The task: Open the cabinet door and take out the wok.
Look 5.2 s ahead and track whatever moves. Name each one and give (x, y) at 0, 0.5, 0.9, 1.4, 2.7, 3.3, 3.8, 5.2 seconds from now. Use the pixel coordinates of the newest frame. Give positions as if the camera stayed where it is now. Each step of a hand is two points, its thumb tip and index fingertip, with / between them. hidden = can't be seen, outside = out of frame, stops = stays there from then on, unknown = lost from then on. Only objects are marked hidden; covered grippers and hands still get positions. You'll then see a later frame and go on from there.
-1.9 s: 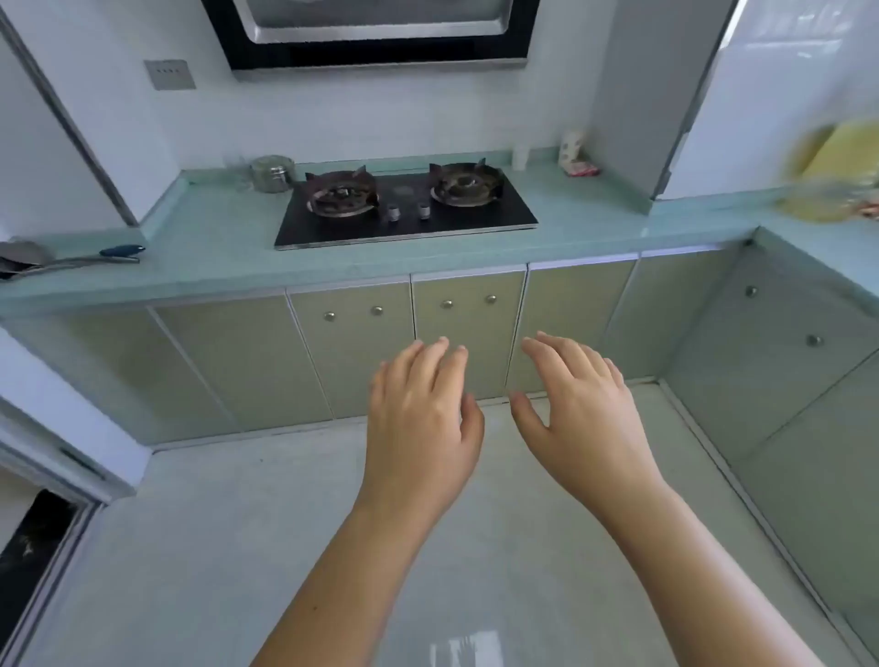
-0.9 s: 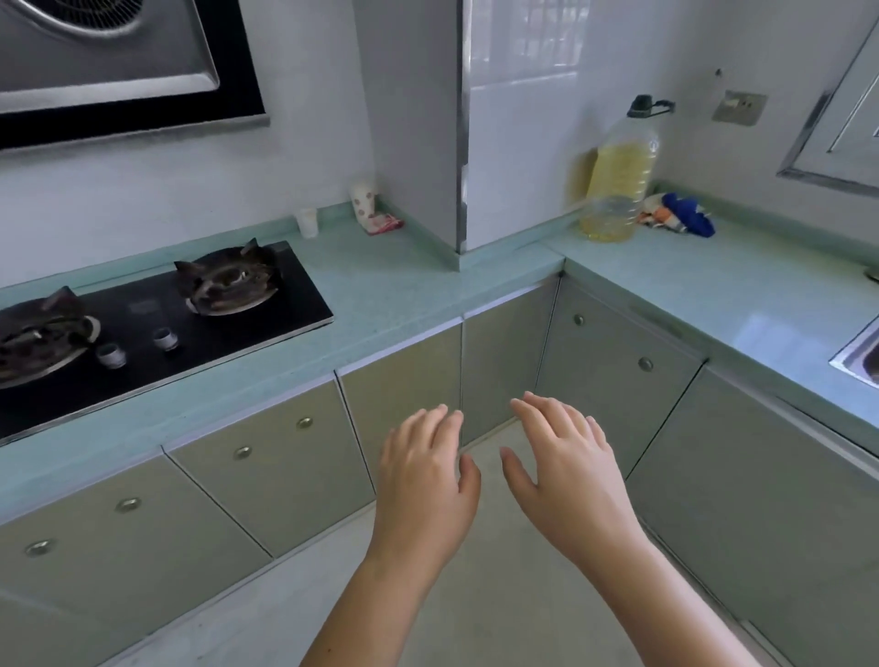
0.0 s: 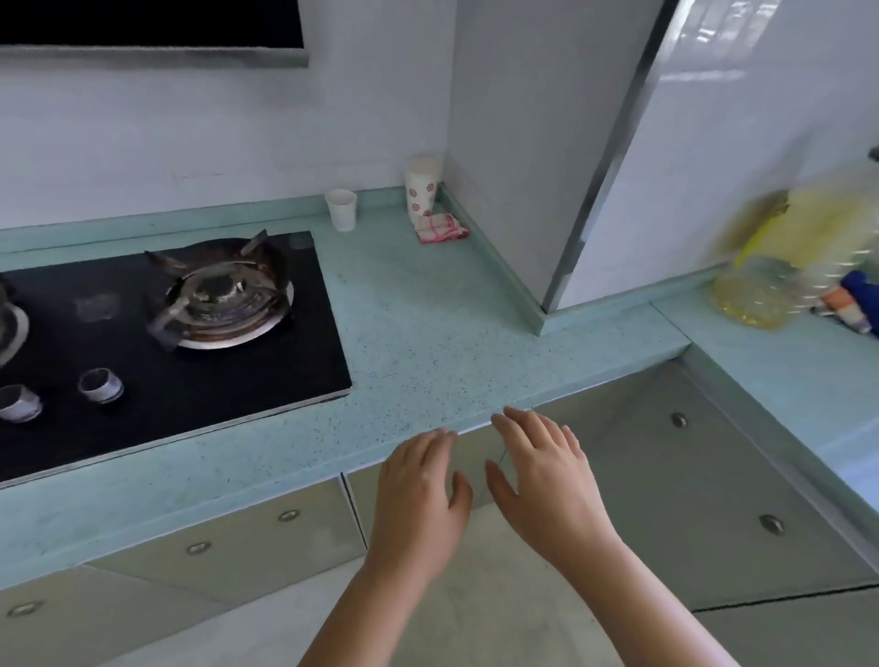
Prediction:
olive-green cabinet door: (464, 465) (464, 465) (464, 465) (444, 476) (452, 524) (449, 572) (358, 631) (357, 537)
left hand: (459, 476)/(456, 450) (432, 451)/(420, 433) (433, 445)/(422, 440) (446, 432)/(432, 424) (453, 473)/(433, 473) (439, 508)/(418, 503) (371, 558)/(337, 549) (440, 551)/(418, 519)
right hand: (488, 472)/(500, 427) (466, 430)/(455, 394) (453, 419)/(440, 402) (454, 419)/(442, 409) (447, 448)/(428, 426) (433, 467)/(420, 435) (420, 473)/(408, 440) (478, 509)/(468, 475)

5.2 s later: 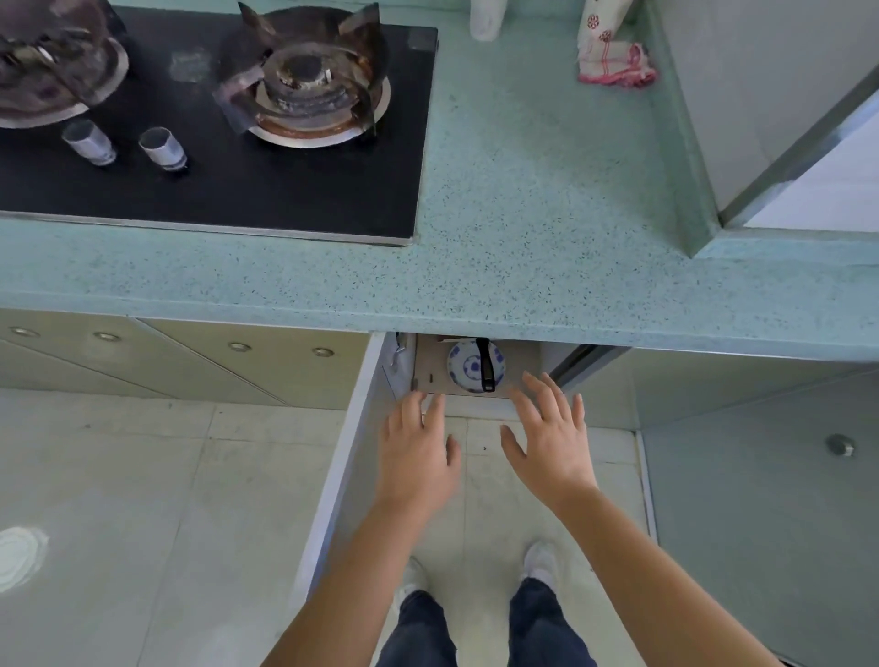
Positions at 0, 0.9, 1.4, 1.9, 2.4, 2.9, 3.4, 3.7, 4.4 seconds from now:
black wok with long handle: (485, 360) (485, 360) (485, 360) (491, 376) (494, 384) (499, 386) (496, 404) (499, 395) (498, 408)
left hand: (447, 457)/(435, 414) (473, 383)/(463, 368) (477, 357)/(465, 342) (490, 365)/(484, 353) (496, 374)/(492, 367) (492, 378)/(492, 366) (489, 396)/(491, 389) (494, 431)/(495, 427) (498, 520)/(504, 511)
right hand: (508, 435)/(513, 394) (478, 379)/(481, 362) (488, 353)/(494, 337) (479, 349)/(481, 346) (473, 350)/(476, 355) (475, 355)/(474, 361) (474, 370)/(474, 377) (477, 401)/(477, 408) (476, 482)/(475, 491)

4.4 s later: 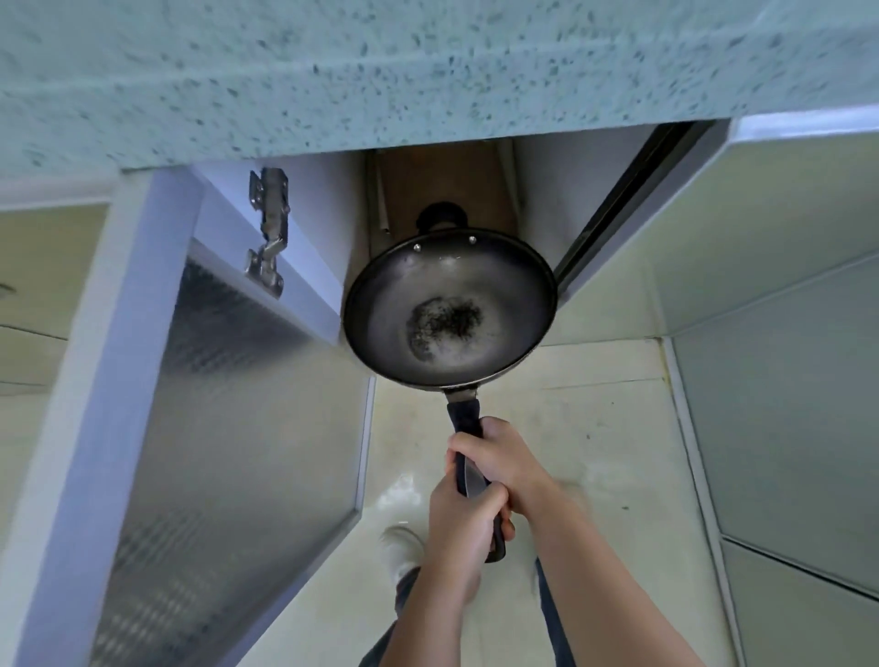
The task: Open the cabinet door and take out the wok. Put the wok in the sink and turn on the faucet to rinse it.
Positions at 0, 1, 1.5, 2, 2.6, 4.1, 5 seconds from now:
black wok with long handle: (450, 311) (614, 587) outside hidden hidden hidden hidden
left hand: (492, 504)/(500, 489) outside unknown
right hand: (452, 446)/(450, 464) outside outside unknown

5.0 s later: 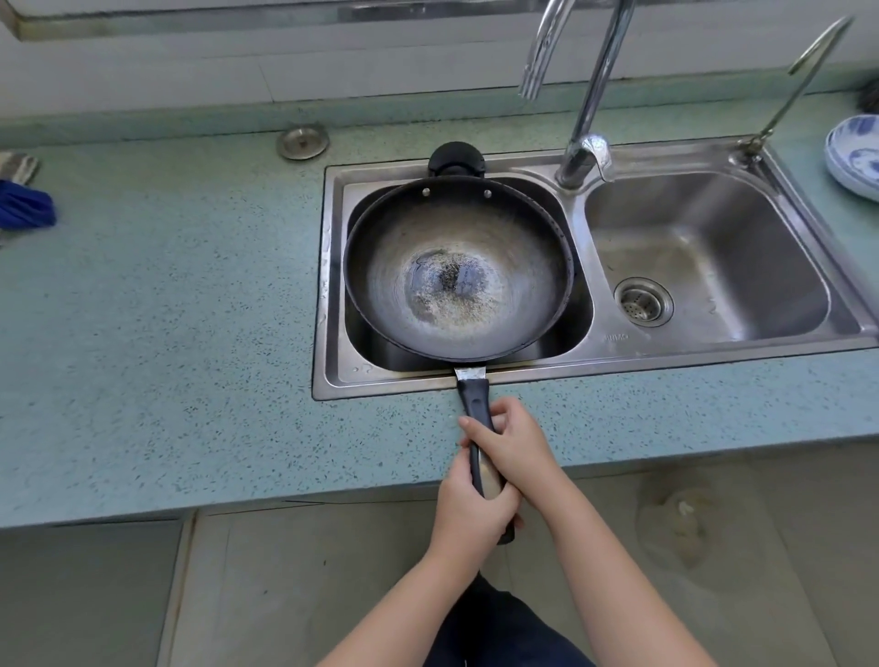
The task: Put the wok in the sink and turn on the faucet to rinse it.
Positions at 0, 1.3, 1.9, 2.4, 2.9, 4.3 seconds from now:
left hand: (515, 477)/(504, 445) (600, 287)/(579, 280) (589, 282)/(577, 272) (594, 279)/(582, 257) (553, 291)/(533, 280) (509, 447)/(484, 448)
right hand: (459, 418)/(478, 413) (629, 213)/(636, 181) (615, 172)/(598, 154) (616, 172)/(605, 156) (591, 237)/(595, 204) (477, 426)/(481, 413)

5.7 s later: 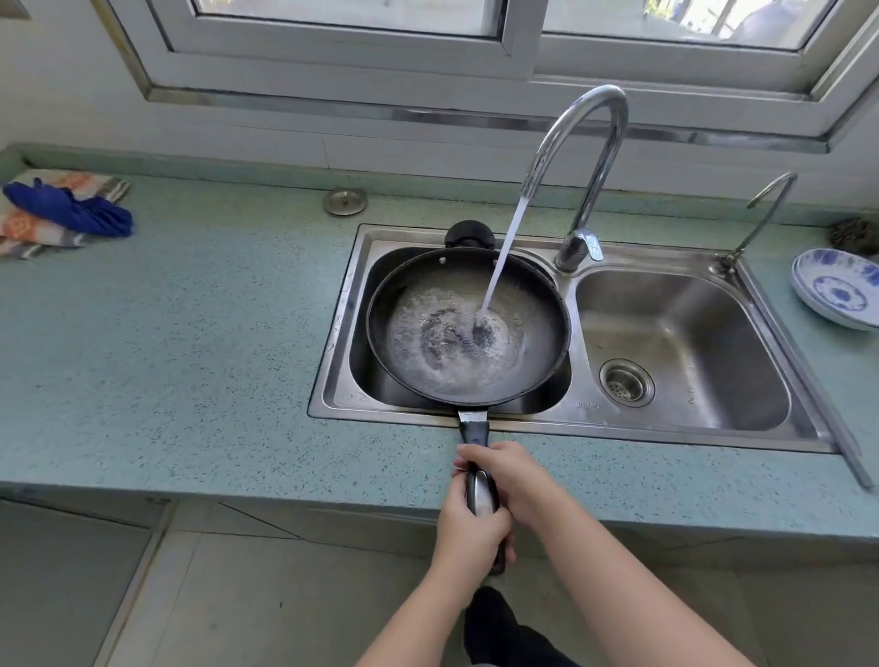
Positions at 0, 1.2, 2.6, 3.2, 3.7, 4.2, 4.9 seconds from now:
black wok with long handle: (468, 329) (457, 329) (477, 322) (489, 300) (476, 292) (498, 274) (476, 293)
left hand: (504, 513)/(497, 478) (459, 514)/(462, 481) (481, 485)/(464, 461) (485, 503)/(480, 481) (500, 489)/(490, 470) (508, 457)/(504, 439) (479, 464)/(484, 470)
right hand: (455, 454)/(460, 463) (428, 447)/(429, 461) (464, 434)/(453, 448) (469, 415)/(456, 437) (467, 408)/(470, 413) (478, 387)/(484, 394) (467, 411)/(474, 410)

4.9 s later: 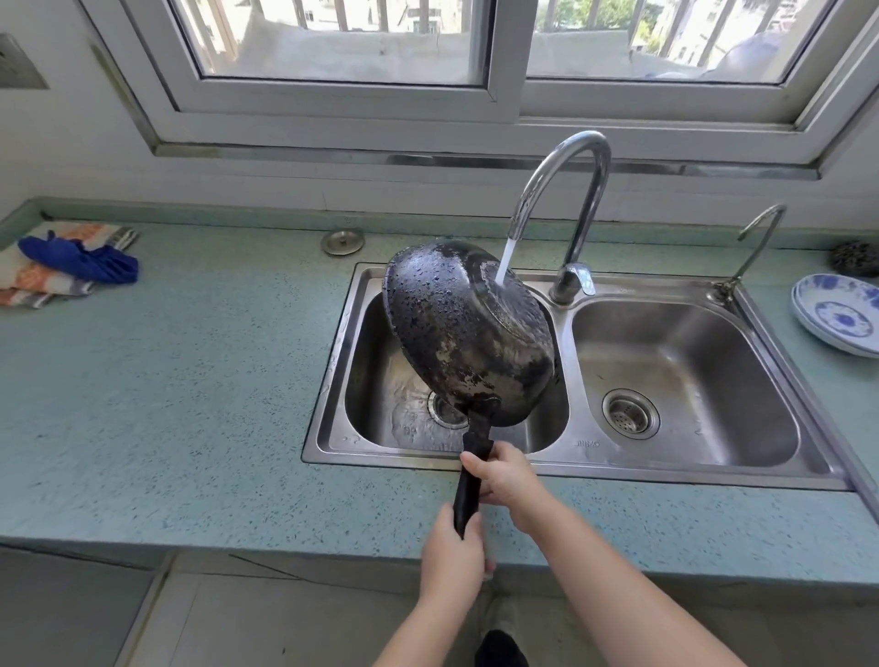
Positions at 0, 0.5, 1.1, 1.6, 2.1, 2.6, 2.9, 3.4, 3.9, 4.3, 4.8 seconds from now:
left hand: (472, 512)/(477, 518) (482, 533)/(483, 531) (484, 534)/(485, 527) (483, 533)/(482, 528) (489, 532)/(491, 528) (492, 532)/(494, 526) (495, 530)/(495, 524) (499, 530)/(498, 526) (497, 528)/(495, 526) (495, 527)/(494, 525) (484, 528)/(484, 523)
right hand: (460, 454)/(468, 452) (449, 453)/(472, 455) (451, 449)/(477, 452) (449, 448)/(474, 448) (456, 446)/(478, 449) (458, 445)/(480, 449) (460, 446)/(479, 448) (463, 442)/(486, 443) (457, 443)/(480, 443) (456, 442)/(478, 441) (449, 443)/(468, 442)

